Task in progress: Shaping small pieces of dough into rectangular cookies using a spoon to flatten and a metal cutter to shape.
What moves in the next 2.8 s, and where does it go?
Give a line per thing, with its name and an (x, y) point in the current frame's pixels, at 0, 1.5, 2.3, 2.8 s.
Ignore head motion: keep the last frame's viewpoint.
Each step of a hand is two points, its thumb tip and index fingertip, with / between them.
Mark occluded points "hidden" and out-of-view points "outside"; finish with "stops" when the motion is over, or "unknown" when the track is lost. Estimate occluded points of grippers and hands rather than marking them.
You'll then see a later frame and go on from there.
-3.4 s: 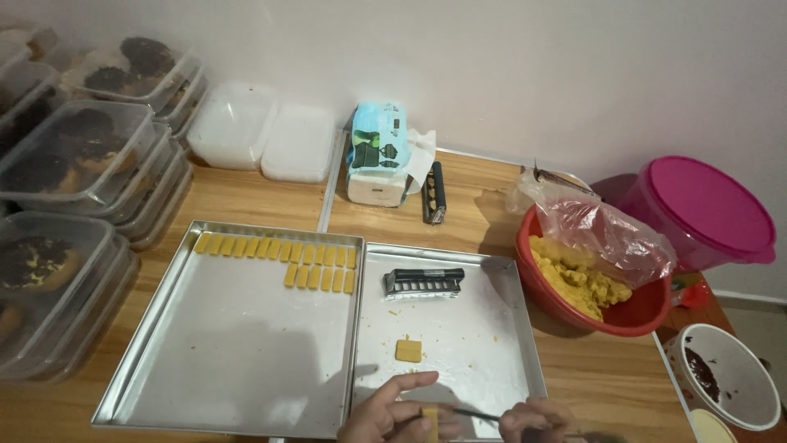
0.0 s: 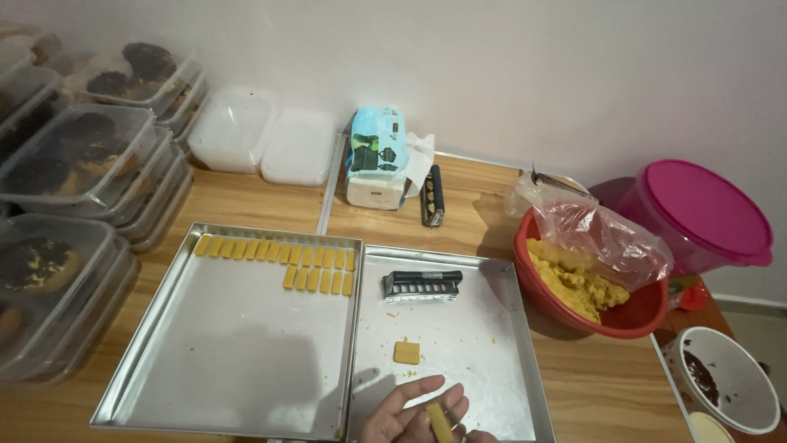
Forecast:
rectangular yellow dough piece: (439, 422) (322, 354) (281, 271) hidden
left hand: (428, 406)/(442, 384) (328, 356)/(329, 353) (282, 270)/(280, 259) (272, 280)/(289, 258)

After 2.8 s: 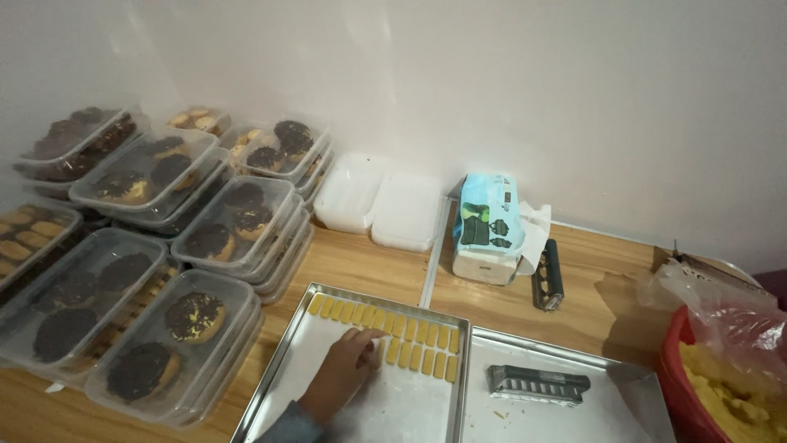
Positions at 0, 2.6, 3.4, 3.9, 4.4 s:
left hand: (372, 359)/(390, 336) (370, 363)/(378, 343) (374, 366)/(376, 344) (371, 378)/(370, 355) outside

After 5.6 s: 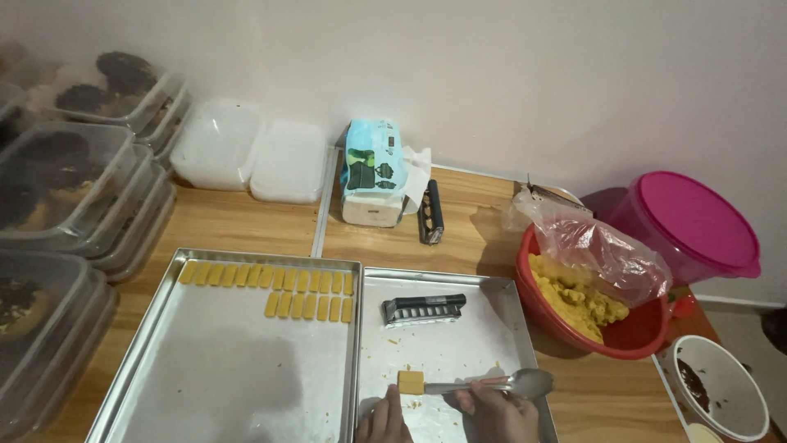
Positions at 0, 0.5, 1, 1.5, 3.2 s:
metal spoon: (492, 385) (491, 384) (487, 382) (485, 385) (514, 398)
rectangular yellow dough piece: (411, 388) (411, 388) (411, 388) (412, 390) (428, 420)
left hand: (388, 413)/(394, 388) (391, 410)/(391, 384) (386, 412)/(392, 383) (390, 410)/(392, 385) (421, 417)/(422, 404)
right hand: (470, 383)/(478, 392) (471, 381)/(479, 389) (463, 379)/(474, 390) (463, 383)/(473, 385) (490, 395)/(488, 392)

